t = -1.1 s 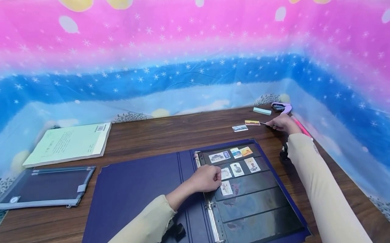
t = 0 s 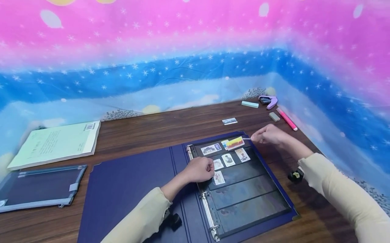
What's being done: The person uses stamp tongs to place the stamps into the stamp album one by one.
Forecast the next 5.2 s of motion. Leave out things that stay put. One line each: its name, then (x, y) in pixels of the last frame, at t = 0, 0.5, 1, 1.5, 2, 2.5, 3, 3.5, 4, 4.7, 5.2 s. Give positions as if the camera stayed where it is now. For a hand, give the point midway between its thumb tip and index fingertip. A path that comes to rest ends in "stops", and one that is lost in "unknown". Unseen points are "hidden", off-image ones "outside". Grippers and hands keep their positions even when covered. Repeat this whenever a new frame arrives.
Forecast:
metal stamp tongs: (248, 138) (245, 160) (246, 162) (244, 165) (243, 166) (249, 154) (246, 126) (243, 120) (240, 120) (233, 122) (226, 123)
yellow and red landscape stamp: (235, 143) (233, 167) (234, 170) (234, 174) stops
blue-gray landscape stamp: (230, 122) (230, 122) (230, 122) (230, 122) (230, 122) (230, 122) (230, 122) (230, 122) (228, 122) (221, 122) (215, 123)
right hand: (245, 137) (242, 157) (243, 159) (240, 160) (238, 160) (244, 150) (243, 125) (240, 119) (238, 121) (232, 123) (224, 122)

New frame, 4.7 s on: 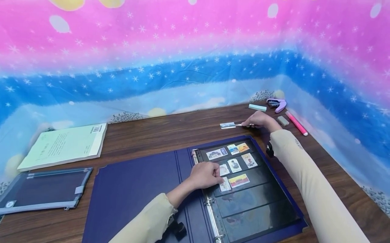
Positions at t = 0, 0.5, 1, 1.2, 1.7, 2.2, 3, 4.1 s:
metal stamp tongs: (240, 125) (233, 126) (239, 123) (248, 135) (266, 168) (261, 174) (257, 181) (252, 190)
blue-gray landscape stamp: (227, 126) (221, 126) (225, 123) (234, 136) (251, 168) (246, 177) (244, 183) (240, 199)
left hand: (216, 177) (215, 177) (216, 177) (217, 177) (217, 175) (229, 197) (226, 190) (225, 190)
right hand: (238, 126) (230, 125) (237, 124) (245, 134) (262, 163) (258, 171) (255, 175) (248, 184)

